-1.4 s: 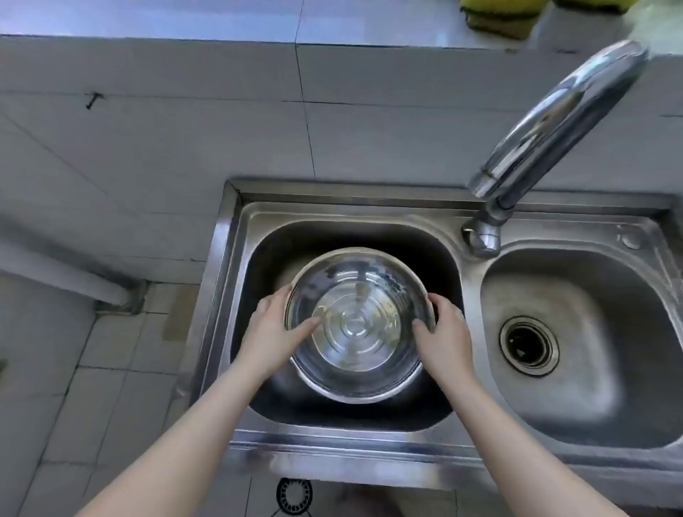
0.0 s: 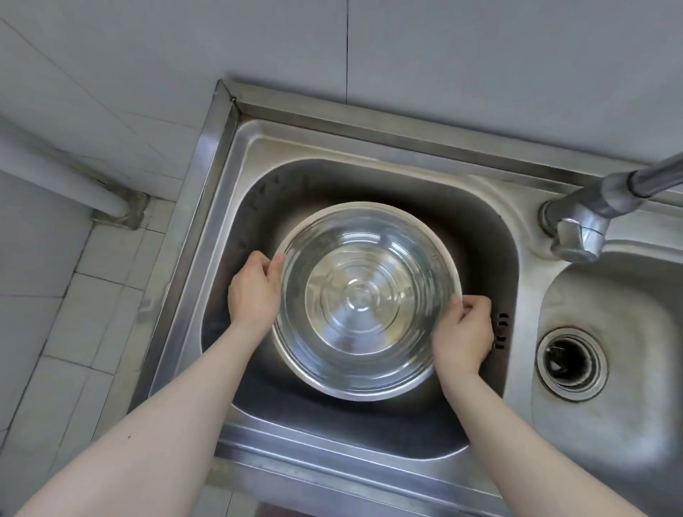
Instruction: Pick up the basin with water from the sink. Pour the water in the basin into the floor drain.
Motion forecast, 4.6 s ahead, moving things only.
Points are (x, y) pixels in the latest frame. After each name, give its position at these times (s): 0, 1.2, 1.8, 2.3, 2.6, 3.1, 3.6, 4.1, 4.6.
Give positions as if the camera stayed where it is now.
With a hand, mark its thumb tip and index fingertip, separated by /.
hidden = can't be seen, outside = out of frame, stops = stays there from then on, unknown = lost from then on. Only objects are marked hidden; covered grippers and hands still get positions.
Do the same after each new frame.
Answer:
stainless steel basin: (366, 301) (327, 441) outside outside outside outside outside outside outside
left hand: (279, 251)/(271, 273) (149, 312)/(136, 369) outside outside outside outside outside (199, 512)/outside (204, 499)/(202, 508)
right hand: (461, 293)/(458, 301) (541, 440)/(530, 445) outside outside outside outside outside outside outside

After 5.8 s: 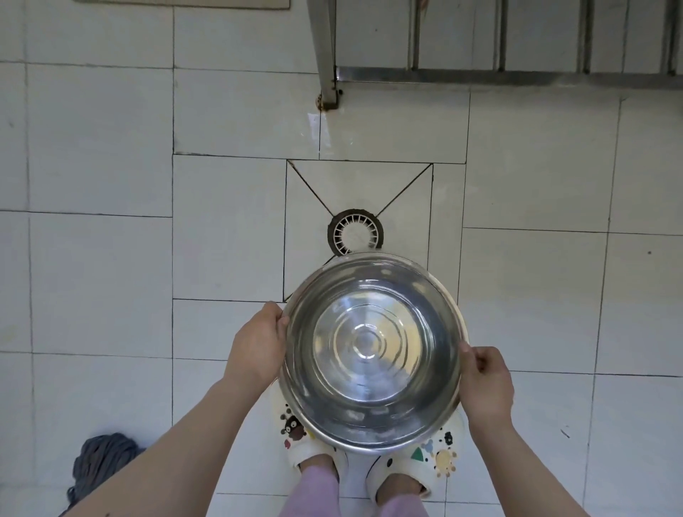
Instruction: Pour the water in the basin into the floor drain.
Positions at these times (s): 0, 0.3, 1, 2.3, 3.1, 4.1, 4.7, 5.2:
stainless steel basin: (372, 352) (372, 353) (370, 358) (370, 363) (372, 367) (374, 359) stops
left hand: (280, 312)/(280, 327) (277, 315)/(278, 328) (275, 316)/(274, 331) (274, 319)/(272, 335) stops

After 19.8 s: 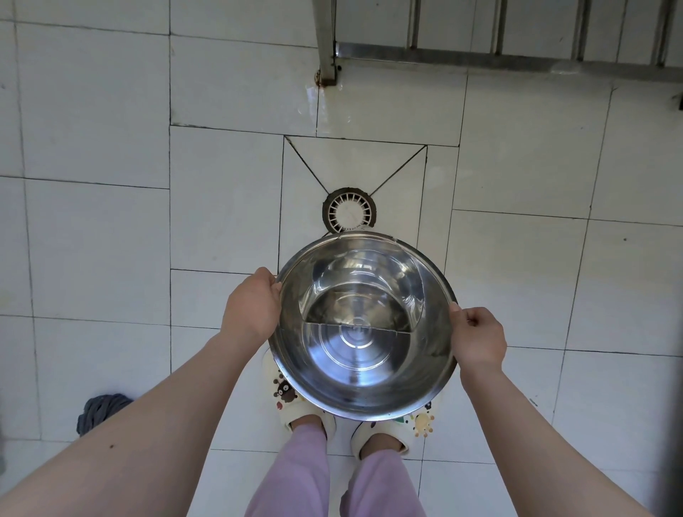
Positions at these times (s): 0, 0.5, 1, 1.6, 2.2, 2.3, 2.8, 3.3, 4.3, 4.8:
stainless steel basin: (363, 325) (362, 324) (364, 324) (365, 322) (365, 322) (365, 322) (364, 321) (363, 317) (363, 310) (365, 307)
left hand: (273, 277)/(269, 289) (271, 274)/(268, 285) (273, 275)/(269, 284) (273, 273)/(270, 282) (272, 271)/(269, 281) (273, 271)/(269, 280) (272, 269)/(269, 279) (272, 267)/(269, 275) (270, 261)/(271, 266) (271, 259)/(273, 265)
right hand: (457, 303)/(457, 321) (457, 301)/(456, 319) (457, 301)/(456, 319) (459, 299)/(457, 317) (459, 297)/(457, 315) (460, 297)/(458, 316) (458, 295)/(456, 314) (457, 293)/(455, 310) (459, 290)/(455, 302) (459, 288)/(457, 301)

